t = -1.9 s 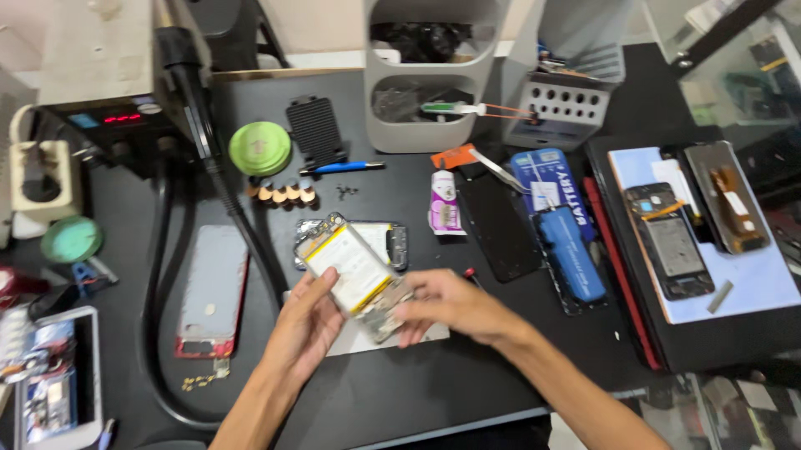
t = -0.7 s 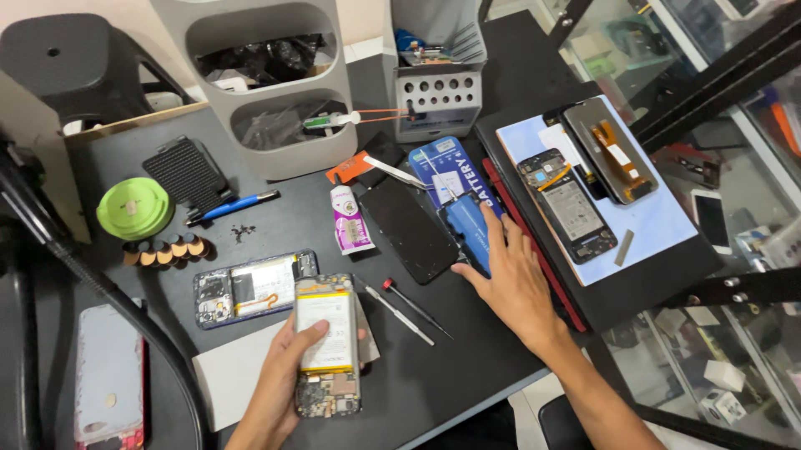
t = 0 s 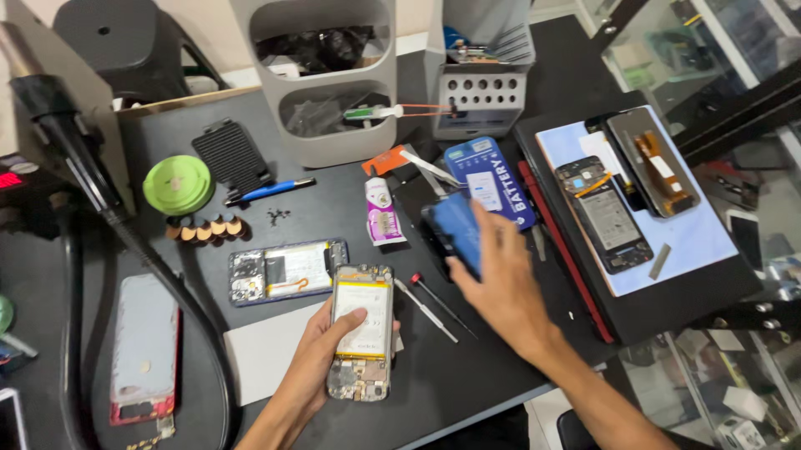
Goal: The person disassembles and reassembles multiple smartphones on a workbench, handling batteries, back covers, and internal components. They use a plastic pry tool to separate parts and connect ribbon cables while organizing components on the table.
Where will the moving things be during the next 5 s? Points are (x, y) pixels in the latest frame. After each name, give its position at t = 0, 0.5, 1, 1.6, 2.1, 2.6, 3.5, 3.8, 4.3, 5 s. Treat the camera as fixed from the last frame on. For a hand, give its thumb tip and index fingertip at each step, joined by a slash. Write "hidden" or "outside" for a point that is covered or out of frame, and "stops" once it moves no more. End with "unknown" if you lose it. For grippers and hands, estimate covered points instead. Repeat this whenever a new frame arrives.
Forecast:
opened phone with yellow-edged battery: (362, 333) (369, 334) (357, 335) (339, 346) (326, 345) (332, 353) (348, 358) (341, 366) (198, 408) (152, 420)
blue rotary tool with black phone frame: (458, 233) (440, 232) (442, 239) stops
small black speaker cover: hidden hidden (522, 276) (419, 293) (348, 282) (346, 284) (327, 309) (325, 311) (175, 344) (122, 362)
left hand: (361, 312)/(376, 294) (369, 313)/(384, 293) (353, 312)/(371, 291) (334, 313)/(346, 293) (320, 312)/(329, 290) (333, 321)/(334, 292) (345, 329)/(347, 305) (322, 314)/(347, 313) (142, 360)/(178, 355) (85, 379)/(122, 370)
right hand: (454, 262)/(480, 203) (440, 262)/(463, 211) (524, 295)/(533, 259) (424, 290)/(418, 280) (358, 290)/(349, 271) (360, 290)/(352, 277) (341, 308)/(341, 297) (331, 317)/(342, 299) (203, 371)/(204, 352) (163, 381)/(158, 362)

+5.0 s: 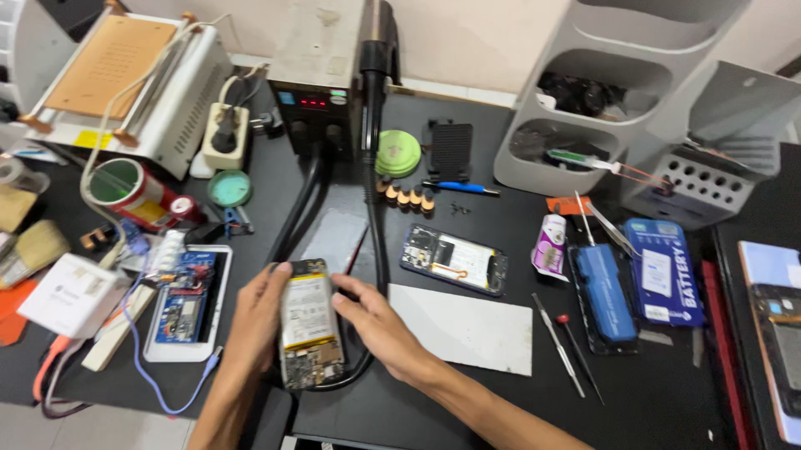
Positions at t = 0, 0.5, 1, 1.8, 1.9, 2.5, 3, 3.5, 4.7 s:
opened phone with yellow-edged battery: (309, 324) (291, 334) (365, 359) (474, 353) (482, 354) (500, 367) (499, 370) (490, 366) (485, 368)
small black speaker cover: (307, 267) (292, 268) (375, 296) (492, 298) (500, 300) (515, 313) (510, 315) (504, 308) (506, 315)
red phone housing: (354, 252) (355, 267) (494, 273) (524, 280) (521, 279) (514, 262) stops
grey phone back cover: (335, 238) (345, 251) (483, 258) (516, 263) (515, 263) (511, 258) stops
left hand: (284, 267)/(304, 273) (266, 270)/(284, 282) (358, 293)/(372, 310) (479, 289)/(495, 297) (487, 291)/(502, 301) (512, 313)/(517, 328) (513, 313)/(520, 325) (504, 302)/(511, 320) (503, 309)/(507, 328)
right hand: (338, 297)/(329, 281) (375, 289)/(352, 280) (518, 296)/(492, 286) (542, 301)/(528, 288) (543, 302)/(530, 287) (530, 315)/(517, 313) (521, 315)/(514, 317) (519, 313)/(504, 309) (519, 319)/(509, 316)

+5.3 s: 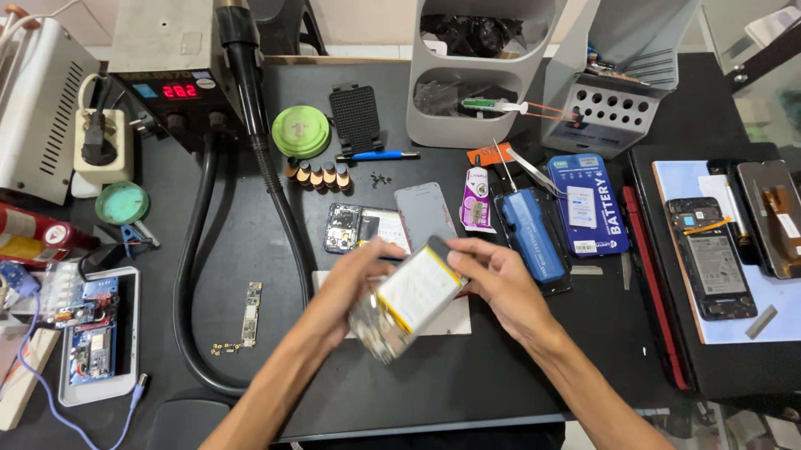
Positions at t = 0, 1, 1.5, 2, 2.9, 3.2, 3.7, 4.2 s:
opened phone with yellow-edged battery: (408, 299) (354, 233) (343, 220) (344, 222) (336, 213) (343, 224) (392, 251) (405, 265)
small black speaker cover: (441, 249) (381, 278) (371, 263) (372, 267) (370, 272) (375, 276) (411, 308) (421, 324)
red phone housing: (427, 217) (428, 246) (418, 234) (420, 233) (441, 250) (441, 250) (445, 246) (454, 248)
grey phone back cover: (424, 215) (424, 235) (420, 227) (424, 227) (382, 268) (366, 283) stops
left hand: (377, 244)/(404, 258) (375, 285)/(351, 206) (362, 272)/(336, 194) (359, 275)/(336, 194) (355, 279)/(332, 179) (362, 285)/(333, 188) (400, 314)/(387, 222) (414, 327)/(404, 237)
right hand: (455, 258)/(442, 247) (426, 283)/(457, 240) (421, 282)/(444, 224) (426, 273)/(449, 222) (435, 325)/(429, 287) (394, 347)/(407, 303) (436, 286)/(469, 234) (446, 274)/(467, 236)

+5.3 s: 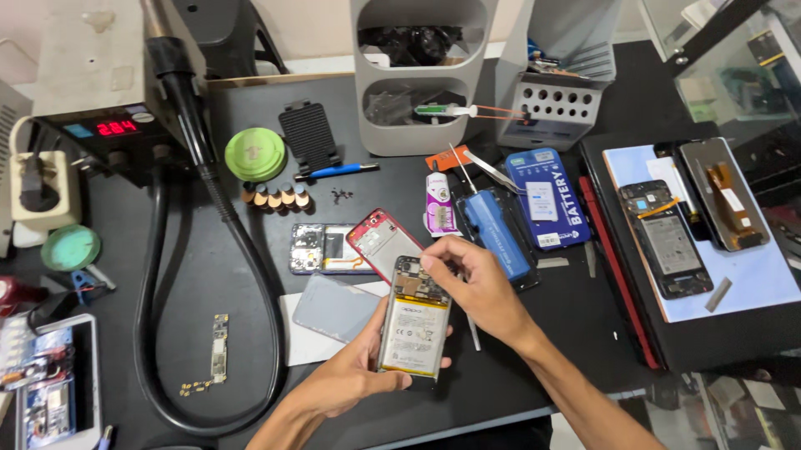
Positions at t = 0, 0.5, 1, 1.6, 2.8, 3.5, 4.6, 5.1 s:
opened phone with yellow-edged battery: (416, 323) (409, 312) (403, 297) (372, 281) (392, 272) (360, 238) stops
small black speaker cover: (418, 381) (414, 371) (410, 357) (385, 340) (411, 314) hidden hidden hidden
blue battery tin: (547, 199) (547, 199) (543, 190) (592, 173) (471, 232) (432, 244) (401, 256) (412, 275)
left hand: (406, 385)/(409, 281) (403, 373)/(398, 273) (397, 362)/(390, 261) (373, 343)/(357, 252) (388, 299)/(367, 259) (412, 252)/(390, 200) (359, 247)/(412, 232) (375, 242)/(419, 244)
right hand: (423, 264)/(419, 269) (498, 215)/(521, 189) (521, 221)/(563, 175) (561, 215)/(601, 152) (468, 282)/(488, 213) (420, 288)/(427, 222) (426, 324)/(423, 234) (412, 368)/(384, 290)

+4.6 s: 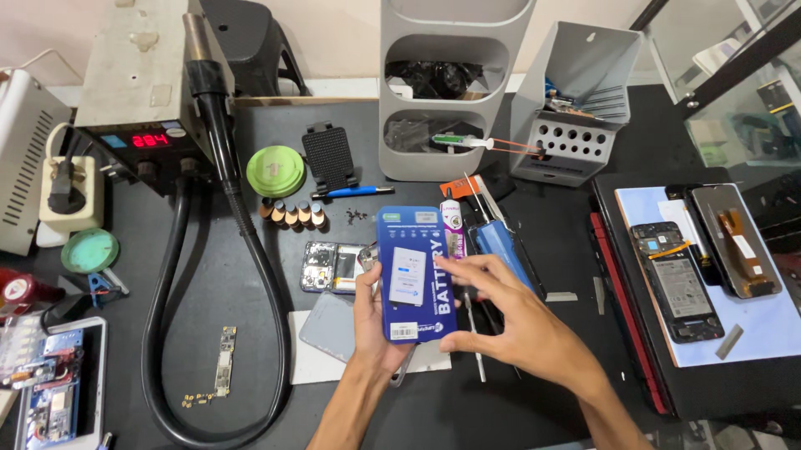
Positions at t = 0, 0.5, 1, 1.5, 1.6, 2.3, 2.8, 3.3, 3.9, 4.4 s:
blue battery tin: (416, 275) (426, 295) (431, 290) (390, 278) (390, 279) (410, 281) (420, 283) (417, 280) (458, 276) (491, 258)
left hand: (375, 263)/(426, 252) (389, 260)/(432, 264) (389, 265)/(438, 268) (340, 266)/(403, 248) (341, 265)/(403, 249) (404, 309)/(381, 240) (392, 310)/(408, 246) (399, 308)/(392, 246) (433, 266)/(438, 245) (470, 237)/(486, 237)
right hand: (439, 345)/(440, 256) (423, 388)/(400, 308) (433, 346)/(425, 257) (402, 353)/(413, 279) (401, 350)/(412, 277) (430, 339)/(421, 268) (469, 295)/(450, 245) (418, 344)/(417, 263) (464, 341)/(465, 262) (484, 309)/(514, 238)

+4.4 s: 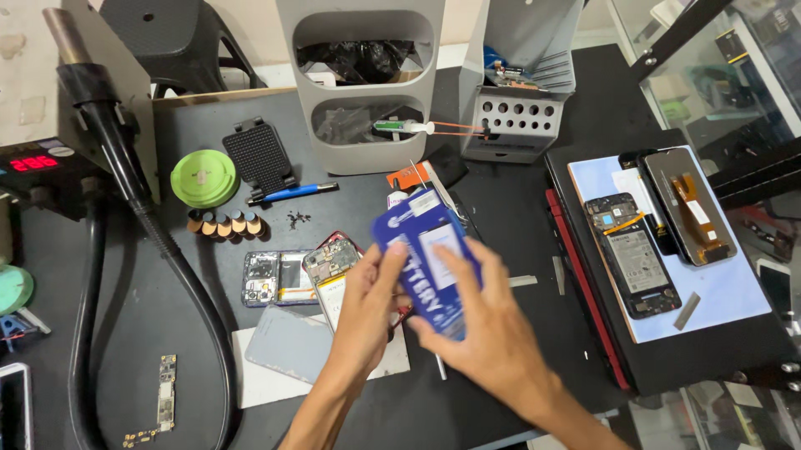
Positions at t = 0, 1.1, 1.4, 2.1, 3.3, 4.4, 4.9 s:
opened phone with yellow-edged battery: (335, 278) (335, 278) (335, 278) (335, 278) (284, 326) (222, 346) (255, 340)
blue rotary tool with black phone frame: (431, 279) (431, 279) (427, 244) (456, 258) stops
small black speaker cover: hidden (364, 345) (364, 345) (364, 345) (329, 365) (257, 401) (287, 394)
red phone housing: (338, 238) (338, 238) (338, 238) (338, 238) (338, 238) (418, 234) (415, 240)
blue battery tin: (429, 265) (514, 252) stops
left hand: (400, 247)/(422, 243) (317, 256)/(339, 238) (292, 265)/(317, 243) (267, 294)/(276, 264) (281, 325)/(286, 291) (205, 344)/(239, 300) (218, 331)/(238, 328)
right hand: (418, 326)/(445, 247) (427, 261)/(447, 195) (425, 262)/(437, 199) (380, 276)/(379, 244) (370, 281)/(365, 257) (422, 244)/(399, 206) (437, 224)/(379, 236)

